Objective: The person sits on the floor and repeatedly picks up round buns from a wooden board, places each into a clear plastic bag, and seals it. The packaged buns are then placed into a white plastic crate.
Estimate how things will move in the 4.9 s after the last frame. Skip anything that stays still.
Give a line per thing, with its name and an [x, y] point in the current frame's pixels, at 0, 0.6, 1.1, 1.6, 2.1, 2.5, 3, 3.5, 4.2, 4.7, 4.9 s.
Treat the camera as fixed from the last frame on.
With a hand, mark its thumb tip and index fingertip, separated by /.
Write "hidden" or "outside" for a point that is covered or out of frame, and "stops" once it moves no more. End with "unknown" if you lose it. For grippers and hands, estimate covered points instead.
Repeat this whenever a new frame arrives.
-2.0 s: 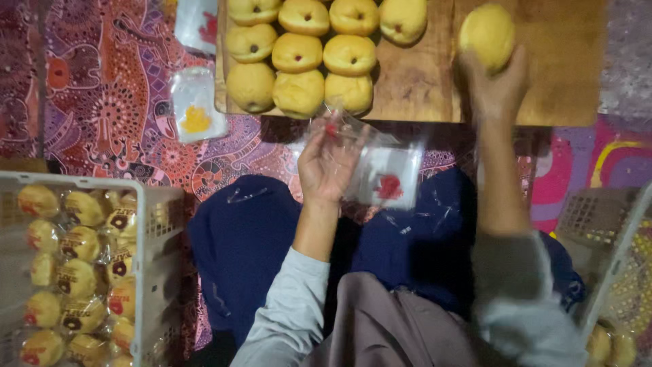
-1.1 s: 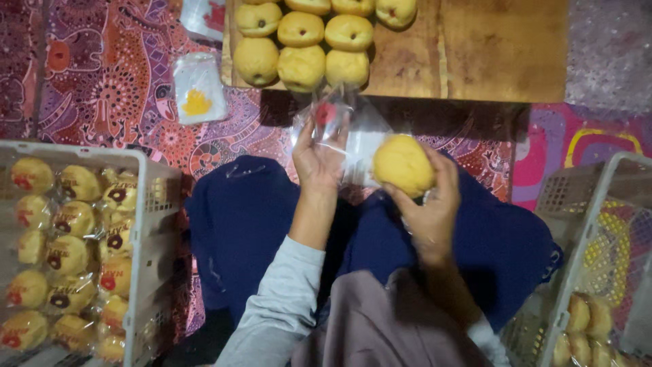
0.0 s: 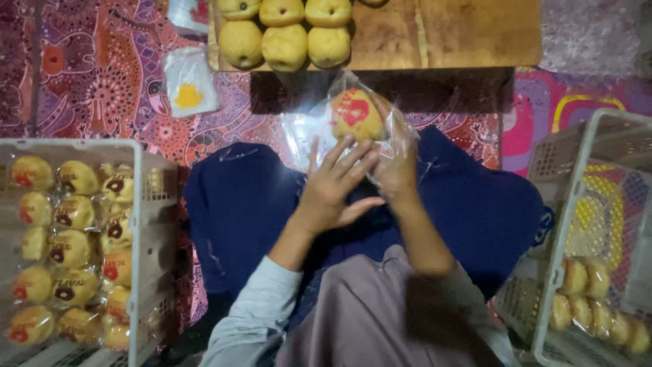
round yellow bun: [356, 115] [264, 242] [260, 236] [268, 223] [278, 223] [283, 226] [254, 183] [271, 187] [375, 187] stops
clear bag with red logo: [356, 110] [262, 233] [261, 225] [264, 217] [277, 218] [281, 220] [254, 185] [267, 187] [377, 188] stops
left hand: [368, 200]/[365, 163] [231, 216]/[238, 213] [226, 223]/[230, 217] [206, 225]/[238, 207] [255, 213]/[257, 209] [253, 213]/[257, 215] [225, 214]/[231, 221] [252, 207]/[253, 213] [385, 121]/[387, 107] [386, 115]/[370, 84] [375, 107]/[370, 91]
right hand: [354, 138]/[373, 97] [264, 220]/[270, 213] [298, 177]/[299, 167] [280, 205]/[271, 198] [281, 178]/[281, 190] [288, 200]/[286, 199] [295, 179]/[302, 189] [289, 180]/[291, 163] [406, 156]/[405, 155] [397, 123]/[397, 120] [416, 113]/[414, 102]

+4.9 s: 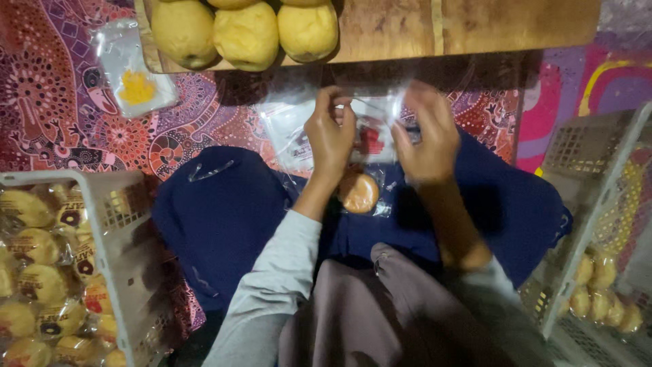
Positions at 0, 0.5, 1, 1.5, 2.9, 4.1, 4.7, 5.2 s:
round yellow bun: [359, 192] [359, 192] [359, 192] [359, 192] [359, 192] [359, 192] [354, 189] [381, 218]
clear bag with red logo: [362, 192] [362, 192] [362, 192] [362, 192] [362, 192] [362, 192] [354, 189] [381, 218]
round yellow bun: hidden hidden outside [301, 113] [245, 270] [242, 243] [354, 179] [378, 206]
clear bag with red logo: [369, 127] [339, 135] [281, 116] [298, 114] [242, 261] [243, 244] [354, 179] [379, 207]
left hand: [346, 104]/[339, 83] [335, 107]/[325, 104] [242, 102]/[262, 96] [248, 107]/[256, 72] [212, 264]/[215, 255] [218, 268]/[225, 276] [334, 161]/[319, 167] [355, 180]/[362, 169]
right hand: [397, 123]/[394, 109] [345, 173]/[336, 153] outside [300, 155]/[317, 100] [247, 210]/[231, 192] [277, 231]/[286, 232] [364, 164]/[375, 160] [393, 211]/[391, 187]

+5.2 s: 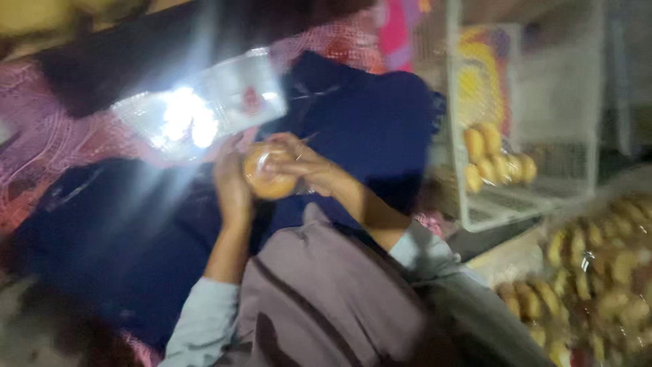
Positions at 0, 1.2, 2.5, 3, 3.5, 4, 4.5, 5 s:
round yellow bun: outside outside outside [65, 128] [69, 102] [91, 245] [108, 295] [114, 285]
clear bag with brown logo: hidden [144, 121] outside outside [41, 104] [85, 248] [84, 296] [95, 282]
left hand: [233, 151]/[240, 138] [135, 113]/[133, 113] [7, 126]/outside outside [159, 156]/[77, 146] [84, 283]/[74, 259] [72, 287]/[77, 277] [78, 283]/[79, 266]
right hand: [278, 164]/[274, 144] [354, 88]/[352, 83] [98, 46]/outside [102, 161]/[85, 94] [92, 139]/[65, 72] [111, 244]/[90, 233] [102, 288]/[97, 281] [88, 205]/[55, 184]

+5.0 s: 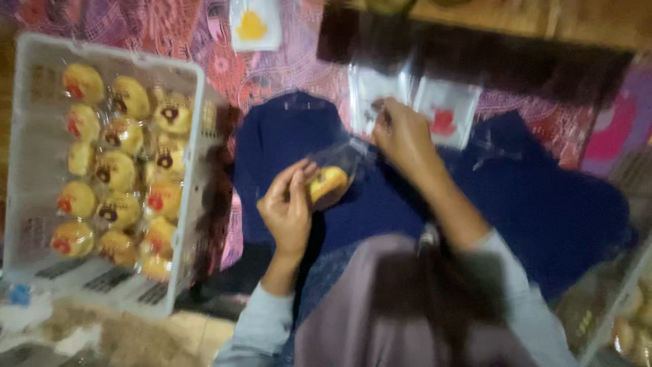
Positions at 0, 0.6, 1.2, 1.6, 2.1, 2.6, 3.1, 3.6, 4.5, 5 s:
round yellow bun: [327, 187] [327, 176] [326, 176] [322, 162] [348, 151] outside outside outside stops
clear bag with brown logo: [333, 176] [332, 166] [326, 170] [320, 161] [350, 150] outside outside outside stops
left hand: [302, 167]/[307, 157] [308, 162]/[313, 155] [296, 158]/[305, 155] [291, 162]/[295, 177] [330, 166]/[327, 177] [507, 181]/[499, 182] [497, 176]/[493, 178] [617, 246]/outside [406, 219]/[420, 211] [404, 225]/[408, 222]
right hand: [355, 123]/[350, 96] [377, 147]/[373, 132] [343, 154]/[330, 148] [351, 137]/[357, 147] [394, 161]/[406, 121] outside outside outside outside [587, 250]/[576, 252]

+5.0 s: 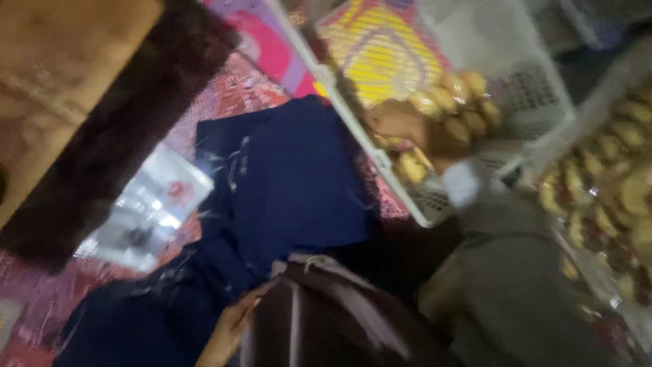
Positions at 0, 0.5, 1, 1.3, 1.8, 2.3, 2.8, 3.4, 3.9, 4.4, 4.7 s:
clear bag with red logo: hidden [143, 212] [157, 205] [145, 223] [24, 308] outside outside outside outside outside outside
left hand: [257, 306]/[264, 290] [161, 284]/[154, 275] [148, 201]/[142, 198] [141, 214]/[131, 210] [27, 280]/outside outside outside outside outside outside outside
right hand: [367, 120]/[371, 123] [372, 100]/[373, 96] [161, 200]/[154, 184] [116, 198]/[108, 168] [11, 297]/outside [27, 301]/[3, 306] outside outside [23, 352]/outside [25, 348]/outside [32, 348]/outside

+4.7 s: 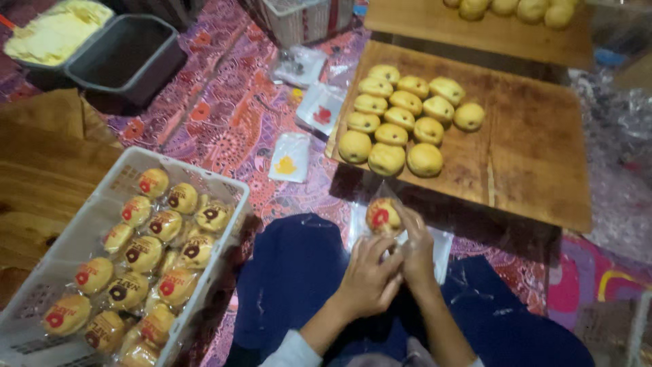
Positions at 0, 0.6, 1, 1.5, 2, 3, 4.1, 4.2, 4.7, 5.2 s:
round yellow bun: [383, 215] [310, 296] [314, 286] [311, 284] [310, 257] [413, 304] stops
clear bag with red logo: [383, 211] [311, 285] [314, 283] [312, 278] [310, 256] [413, 303] stops
round yellow bun: [469, 116] [469, 116] [469, 116] hidden hidden hidden [462, 127] [464, 132] [424, 173] [401, 183]
clear bag with red logo: [411, 251] [411, 251] [411, 251] [411, 251] [411, 251] [425, 231] [391, 153] [386, 147] [390, 160] [398, 180]
left hand: [397, 278]/[398, 249] [299, 257]/[304, 255] [304, 265]/[308, 261] [280, 257]/[290, 248] [289, 253]/[291, 264] [419, 235]/[417, 220] [365, 143]/[373, 143] [358, 141]/[367, 141] [378, 151]/[381, 146] [383, 189]/[388, 173]
right hand: [387, 233]/[397, 207] [323, 269]/[332, 271] [316, 254]/[312, 239] [328, 278]/[321, 265] [334, 246]/[338, 253] [426, 233]/[425, 231] [450, 133]/[478, 121] [455, 142]/[476, 136] [404, 199]/[426, 173] [390, 201]/[414, 176]

